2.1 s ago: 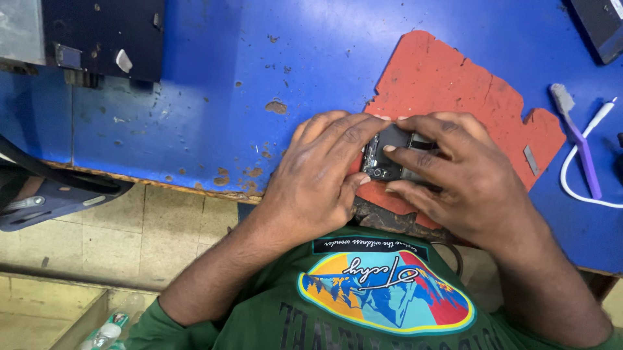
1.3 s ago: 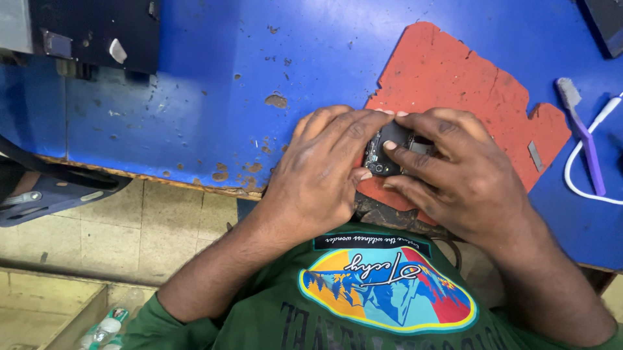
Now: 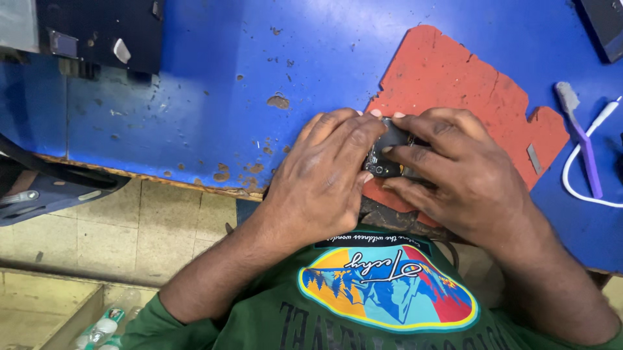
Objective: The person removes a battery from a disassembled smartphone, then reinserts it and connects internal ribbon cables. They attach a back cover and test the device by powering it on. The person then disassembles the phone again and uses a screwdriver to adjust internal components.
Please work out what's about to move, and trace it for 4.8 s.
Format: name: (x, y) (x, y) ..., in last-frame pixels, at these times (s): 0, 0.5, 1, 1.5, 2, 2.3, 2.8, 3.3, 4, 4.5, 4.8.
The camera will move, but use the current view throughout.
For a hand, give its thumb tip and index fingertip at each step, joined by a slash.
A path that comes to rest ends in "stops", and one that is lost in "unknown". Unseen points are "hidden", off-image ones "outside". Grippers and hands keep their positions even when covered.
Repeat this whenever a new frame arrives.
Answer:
opened smartphone with orange ribbon cable: (414, 156) (413, 156) (416, 152) (423, 152) (416, 147) (424, 146) (436, 150) (436, 149) (434, 148) (439, 148) (440, 150)
left hand: (359, 174)/(379, 122) (359, 172)/(382, 116) (373, 177)/(394, 107) (371, 177)/(401, 111) (373, 175)/(392, 96) (376, 173)/(399, 94) (378, 172)/(401, 98) (381, 172)/(404, 94) (380, 173)/(405, 95) (382, 171)/(401, 100) (378, 159)/(390, 100)
right hand: (391, 188)/(395, 146) (391, 190)/(391, 153) (432, 166)/(418, 146) (394, 193)/(391, 177) (400, 182)/(394, 152) (405, 182)/(401, 152) outside outside outside outside outside

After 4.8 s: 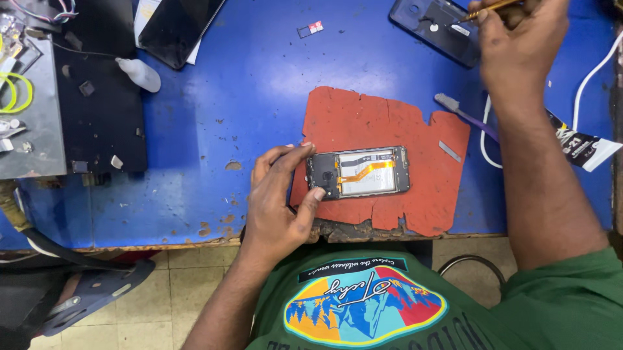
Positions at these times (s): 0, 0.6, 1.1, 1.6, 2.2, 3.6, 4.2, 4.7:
opened smartphone with orange ribbon cable: (357, 173) (347, 182) stops
gold precision screwdriver: (494, 7) (373, 168) (364, 174) (383, 138) (380, 139) (371, 152) (362, 158) (353, 152)
left hand: (318, 191)/(307, 148) (328, 199)/(313, 172) (323, 196)/(314, 192) (323, 199)/(319, 195) stops
right hand: (488, 16)/outside (378, 165)/(415, 152) (363, 179)/(396, 164) (381, 138)/(409, 118) (379, 139)/(403, 121) (364, 157)/(384, 139) (350, 161)/(363, 151) (340, 162)/(347, 144)

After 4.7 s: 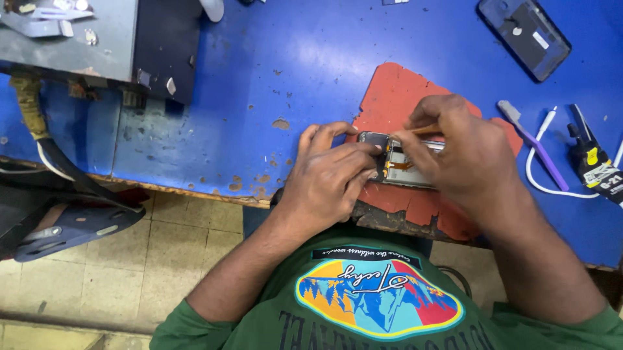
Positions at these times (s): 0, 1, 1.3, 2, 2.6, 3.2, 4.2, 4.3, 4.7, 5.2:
gold precision screwdriver: (423, 130) (430, 135) (428, 165) (427, 162) (438, 160) (429, 159) (426, 155) (433, 156) (440, 136) (440, 136)
right hand: (400, 138)/(419, 121) (410, 139)/(436, 115) (410, 171)/(444, 148) (406, 168)/(447, 147) (417, 169)/(462, 147) (415, 161)/(448, 148) (403, 160)/(435, 141) (411, 157)/(446, 139) (432, 131)/(458, 118) (430, 133)/(458, 120)

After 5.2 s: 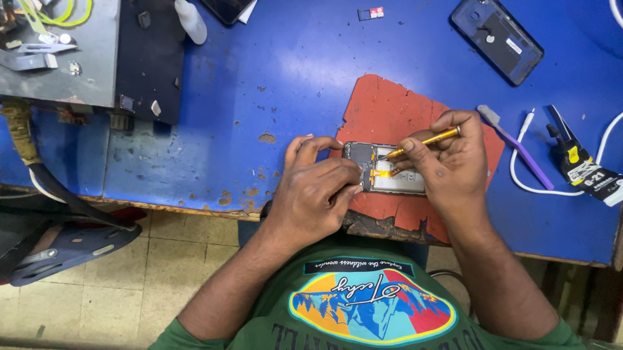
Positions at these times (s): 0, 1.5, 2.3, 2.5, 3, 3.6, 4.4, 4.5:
gold precision screwdriver: (421, 143) (399, 160) (399, 158) (399, 157) (394, 159) (414, 172) (404, 183) (403, 193)
left hand: (357, 189)/(354, 182) (353, 188)/(350, 183) (338, 177)/(352, 167) (334, 176)/(348, 168) (343, 177)/(347, 170) (350, 183)/(342, 175) (359, 200)/(362, 155) (356, 197)/(363, 144)
right hand: (411, 140)/(437, 127) (384, 168)/(397, 150) (383, 174)/(391, 150) (382, 166)/(394, 144) (380, 173)/(388, 147) (394, 184)/(420, 156) (388, 191)/(411, 170) (389, 197)/(407, 180)

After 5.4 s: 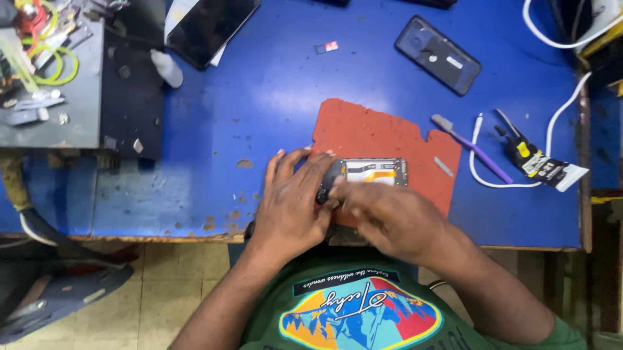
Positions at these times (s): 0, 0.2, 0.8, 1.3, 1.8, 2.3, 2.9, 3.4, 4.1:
gold precision screwdriver: (361, 196) (359, 195) (360, 201) (361, 206) (424, 142) (424, 150) stops
small fingerprint sensor with flex cable: (432, 58) (432, 58) (432, 58) (432, 58) (432, 58) (432, 58) (428, 53) (425, 49) (346, 194)
left hand: (328, 203)/(330, 155) (331, 203)/(331, 154) (330, 204)/(329, 157) (328, 205)/(330, 157) (325, 205)/(326, 156) (291, 177)/(300, 171) (294, 177)/(302, 169) (298, 175)/(304, 169) (340, 200)/(337, 191)
right hand: (348, 215)/(347, 198) (349, 210)/(353, 194) (349, 213)/(350, 195) (351, 212)/(354, 192) (412, 147)/(419, 137) (452, 94)/(454, 90) (433, 57)/(433, 43) (430, 58)/(441, 37) (349, 186)/(366, 197)

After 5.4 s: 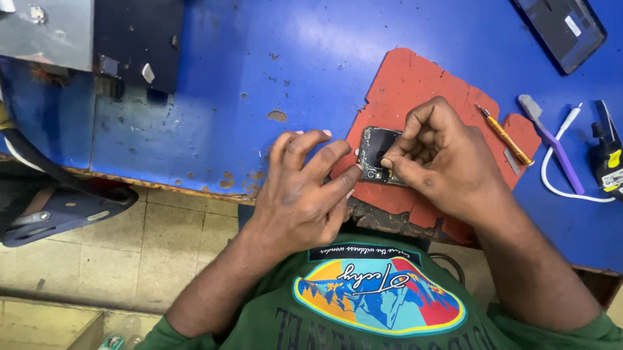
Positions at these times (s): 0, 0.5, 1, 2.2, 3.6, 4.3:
left hand: (344, 193)/(352, 172) (353, 196)/(361, 171) (357, 192)/(363, 170) (347, 194)/(355, 173) (348, 189)/(355, 171) (345, 188)/(353, 169)
right hand: (393, 158)/(409, 135) (390, 162)/(406, 139) (391, 160)/(406, 138) (391, 189)/(380, 172) (520, 72)/(519, 65) (548, 13)/(551, 11)

